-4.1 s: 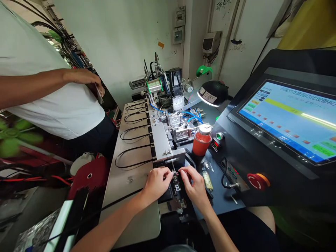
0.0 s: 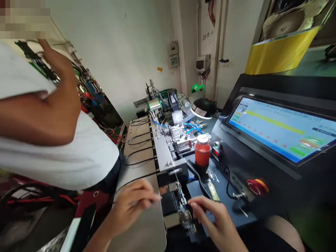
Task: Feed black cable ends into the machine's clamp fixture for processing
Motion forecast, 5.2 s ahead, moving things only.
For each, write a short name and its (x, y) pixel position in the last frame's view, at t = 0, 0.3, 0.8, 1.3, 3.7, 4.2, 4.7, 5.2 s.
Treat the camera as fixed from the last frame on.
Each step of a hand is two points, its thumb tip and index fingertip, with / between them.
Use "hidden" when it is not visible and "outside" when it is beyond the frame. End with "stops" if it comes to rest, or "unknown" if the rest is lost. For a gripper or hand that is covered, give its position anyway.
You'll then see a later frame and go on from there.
black cable: hidden (123, 198) (125, 199) (121, 199) (122, 178) stops
right hand: (193, 207)/(190, 214) (190, 198)/(188, 201) (189, 196)/(187, 204) (192, 189)/(192, 196) unknown

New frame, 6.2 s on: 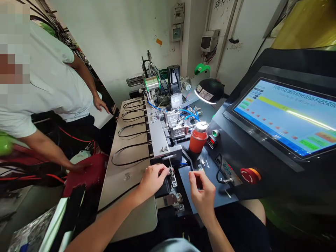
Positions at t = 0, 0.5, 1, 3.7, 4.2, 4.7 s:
black cable: (105, 206) (106, 196) (105, 192) hidden hidden (89, 163)
right hand: (190, 174)/(189, 179) (186, 172)/(184, 179) (174, 165)/(177, 174) (210, 187)/(204, 184) (207, 185)/(201, 185) (179, 213)/(170, 209)

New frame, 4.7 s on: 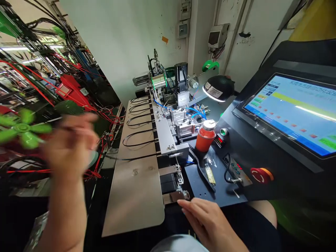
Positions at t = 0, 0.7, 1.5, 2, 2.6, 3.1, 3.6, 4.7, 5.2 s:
black cable: (105, 156) (120, 173) (119, 175) (119, 174) (116, 173) (115, 169) (117, 173) (120, 157) (120, 157)
left hand: (121, 136)/(123, 140) (186, 181)/(187, 186) (174, 165)/(175, 173) (175, 165)/(175, 173) (173, 168)/(178, 167) (174, 171)/(177, 171) (166, 170)/(168, 171) (97, 179)/(100, 181) (104, 196)/(104, 197)
right hand: (186, 208)/(178, 204) (191, 182)/(190, 189) (201, 171)/(199, 177) (195, 169)/(193, 176) (181, 162)/(183, 171) (180, 163)/(183, 171) (186, 169)/(179, 168) unknown

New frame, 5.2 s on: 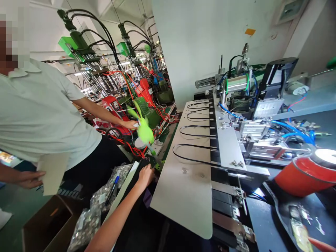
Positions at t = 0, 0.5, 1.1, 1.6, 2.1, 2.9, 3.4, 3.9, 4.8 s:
black cable: hidden (150, 174) (177, 182) (172, 190) (168, 180) (167, 177) (168, 175) (167, 173) (167, 166)
left hand: (153, 172)/(153, 174) (168, 145)/(167, 146) (255, 201)/(253, 208) (259, 205)/(252, 213) (234, 183)/(232, 192) (235, 184)/(234, 190) (235, 187)/(243, 189) (227, 183)/(228, 185) (154, 164)/(158, 166)

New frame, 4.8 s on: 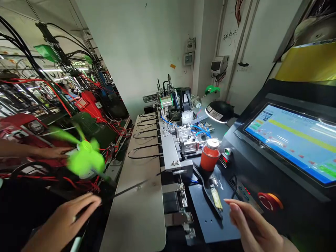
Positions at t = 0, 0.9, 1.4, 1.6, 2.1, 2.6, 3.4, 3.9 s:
black cable: (116, 195) (122, 191) (126, 188) (123, 186) (128, 195) (123, 188) stops
right hand: (231, 209)/(225, 204) (209, 203)/(203, 205) (195, 197)/(192, 200) (193, 197)/(193, 205) (196, 193)/(193, 197) (201, 190)/(199, 197) (188, 182)/(186, 188) (187, 182)/(187, 191)

